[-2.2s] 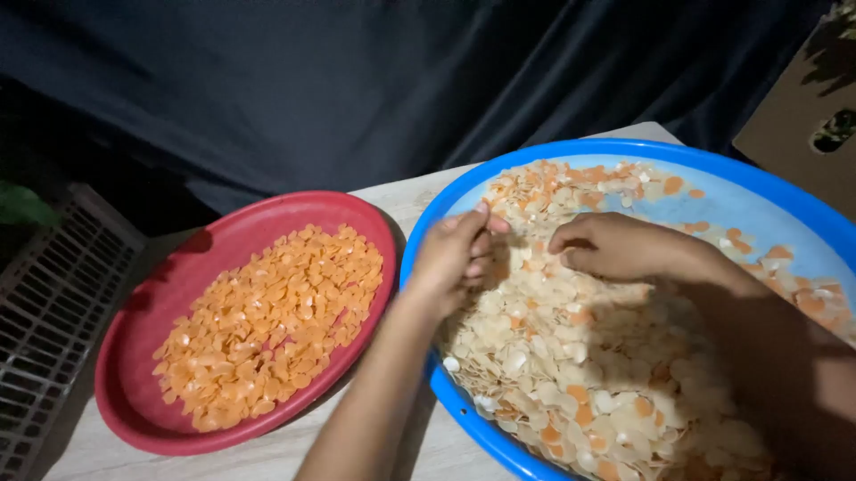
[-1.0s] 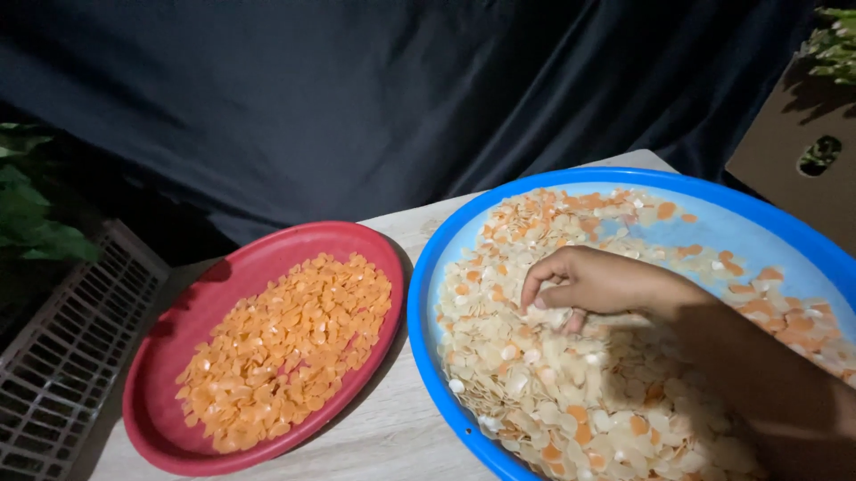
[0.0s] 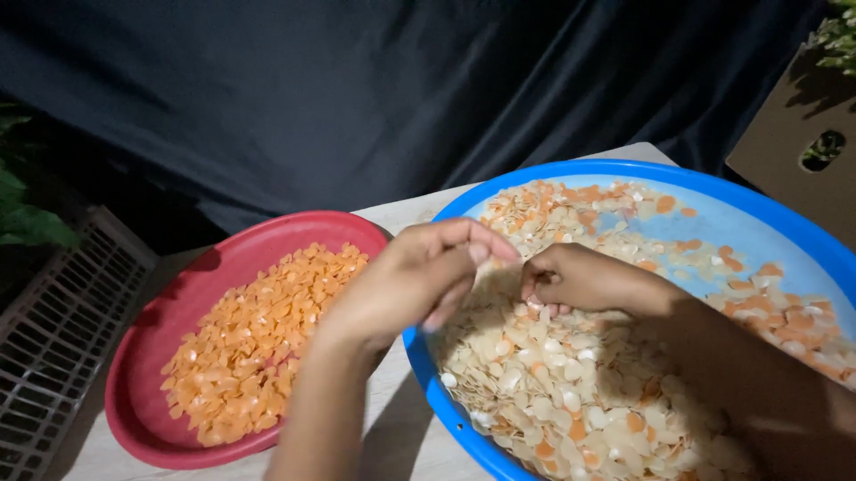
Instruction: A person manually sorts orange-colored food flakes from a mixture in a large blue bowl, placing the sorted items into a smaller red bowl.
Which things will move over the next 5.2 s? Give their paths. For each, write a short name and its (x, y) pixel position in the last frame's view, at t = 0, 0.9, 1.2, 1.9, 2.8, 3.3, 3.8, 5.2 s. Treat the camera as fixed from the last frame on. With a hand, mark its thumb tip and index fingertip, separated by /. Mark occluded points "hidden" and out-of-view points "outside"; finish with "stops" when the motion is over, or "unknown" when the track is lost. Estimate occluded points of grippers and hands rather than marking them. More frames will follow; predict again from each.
left hand: (490, 247)/(515, 263) (522, 282)/(524, 290) (511, 272)/(521, 284) (461, 239)/(462, 267) (464, 238)/(467, 266) (466, 237)/(471, 266) (469, 238)/(472, 267) (474, 239)/(477, 269)
right hand: (530, 294)/(524, 301) (524, 274)/(515, 271) (520, 280)/(510, 277) (544, 293)/(524, 269) (548, 289)/(537, 293) (549, 287)/(551, 291) (514, 301)/(512, 301) (515, 319)/(511, 328)

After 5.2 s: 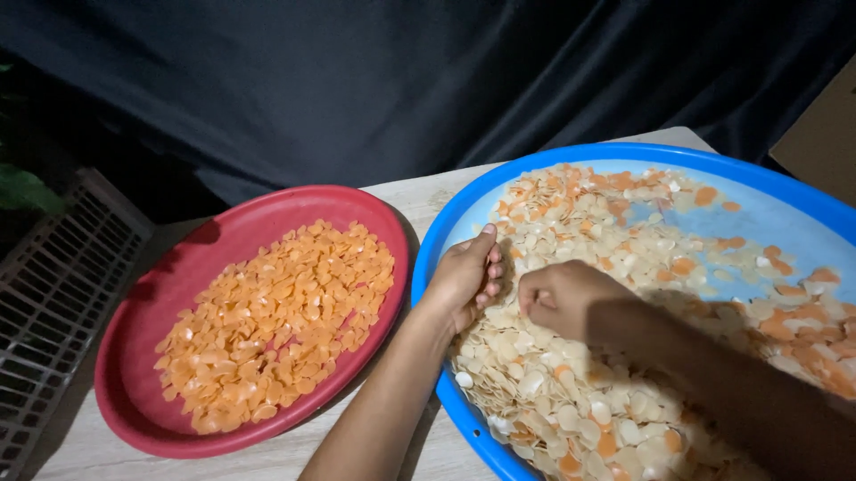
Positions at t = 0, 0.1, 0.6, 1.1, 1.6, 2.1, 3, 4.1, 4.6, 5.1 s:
left hand: (494, 224)/(497, 257) (493, 224)/(497, 255) (494, 224)/(499, 256) (494, 226)/(498, 256) (499, 230)/(508, 259) (532, 245)/(572, 299) (513, 222)/(574, 280) (473, 215)/(474, 248) (473, 219)/(481, 249) (475, 216)/(484, 248)
right hand: (535, 312)/(529, 322) (548, 286)/(532, 288) (550, 286)/(521, 287) (563, 267)/(559, 274) (552, 257)/(559, 272) (556, 213)/(550, 233) (539, 273)/(523, 269) (618, 243)/(644, 220) (605, 399)/(535, 347) (606, 244)/(595, 230)

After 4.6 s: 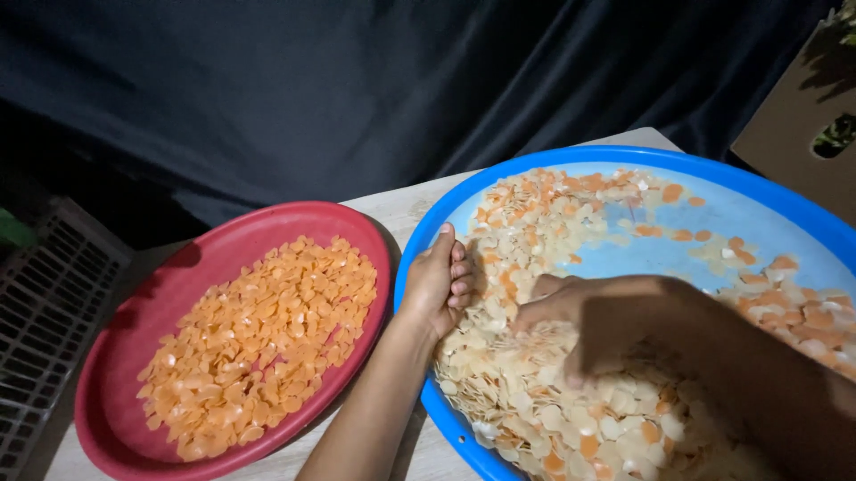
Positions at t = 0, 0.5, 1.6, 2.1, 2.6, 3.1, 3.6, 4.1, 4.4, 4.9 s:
right hand: (582, 392)/(516, 346) (578, 243)/(568, 229) (542, 348)/(522, 353) (546, 278)/(541, 283) (543, 257)/(543, 262) (553, 241)/(533, 236) (544, 237)/(531, 245) (526, 250)/(520, 251) (530, 253)/(525, 246) (534, 257)/(528, 255)

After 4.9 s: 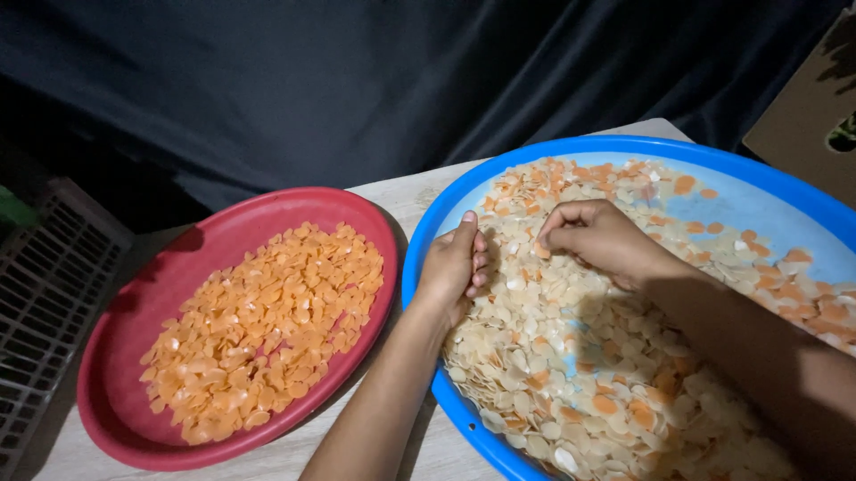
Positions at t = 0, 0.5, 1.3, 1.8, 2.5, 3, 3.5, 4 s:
left hand: (475, 211)/(486, 245) (475, 213)/(488, 247) (478, 213)/(491, 250) (479, 213)/(492, 249) (479, 213)/(492, 249) (477, 212)/(490, 248) (476, 212)/(489, 248) (455, 209)/(472, 240)
right hand: (545, 246)/(539, 244) (548, 266)/(538, 266) (554, 268)/(554, 264) (537, 257)/(528, 260) (546, 246)/(543, 254) (504, 318)/(483, 318) (570, 248)/(543, 239) (508, 282)/(493, 274)

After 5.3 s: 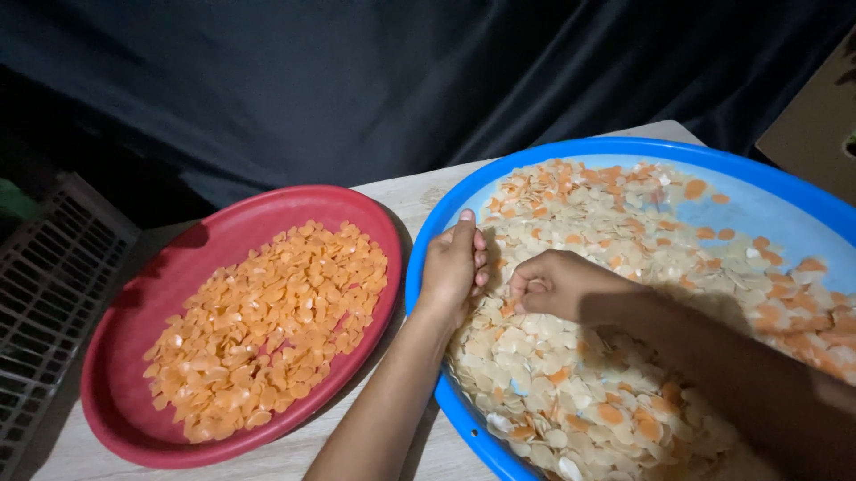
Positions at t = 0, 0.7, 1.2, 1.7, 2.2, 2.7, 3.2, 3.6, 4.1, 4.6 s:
small bunch of orange flakes: hidden hidden hidden hidden hidden hidden hidden hidden (549, 353) (570, 338)
left hand: (468, 211)/(485, 244) (473, 210)/(489, 245) (479, 214)/(492, 246) (501, 229)/(527, 274) (515, 233)/(544, 277) (473, 211)/(479, 240) (477, 212)/(482, 241) (482, 218)/(489, 243) stops
right hand: (523, 313)/(521, 312) (519, 315)/(510, 309) (525, 310)/(522, 304) (522, 275)/(509, 276) (514, 239)/(489, 233) (504, 349)/(497, 351) (556, 345)/(543, 357) (569, 335)/(557, 349) (561, 362)/(551, 365) (553, 330)/(548, 339)

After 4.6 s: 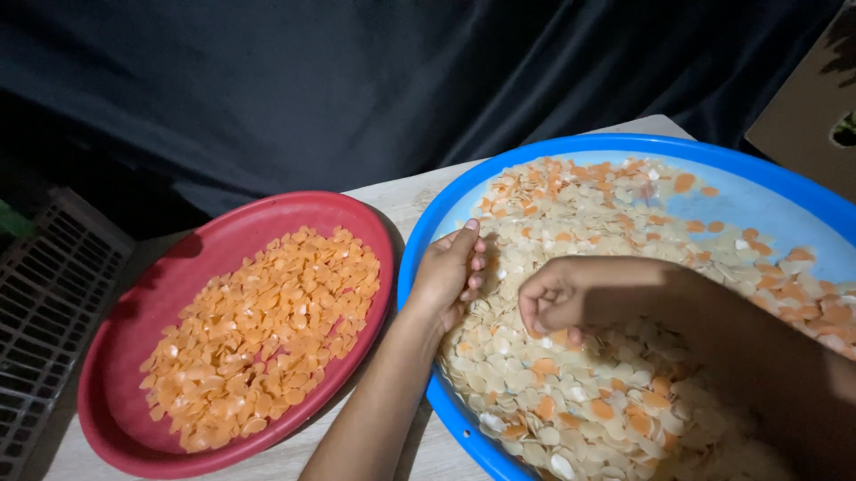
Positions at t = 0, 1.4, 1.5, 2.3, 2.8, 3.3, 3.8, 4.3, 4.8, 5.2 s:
small bunch of orange flakes: (562, 337) (544, 345) (537, 348) (515, 328) (526, 354) (531, 345) (537, 335) (539, 352) (535, 356) (532, 359)
right hand: (544, 330)/(540, 339) (548, 351)/(534, 353) (546, 362)/(532, 357) (519, 324)/(506, 325) (538, 371)/(539, 368) (516, 322)/(515, 334) (522, 368)/(515, 363) (511, 348)/(522, 361) (520, 388)/(496, 404) (516, 390)/(512, 401)

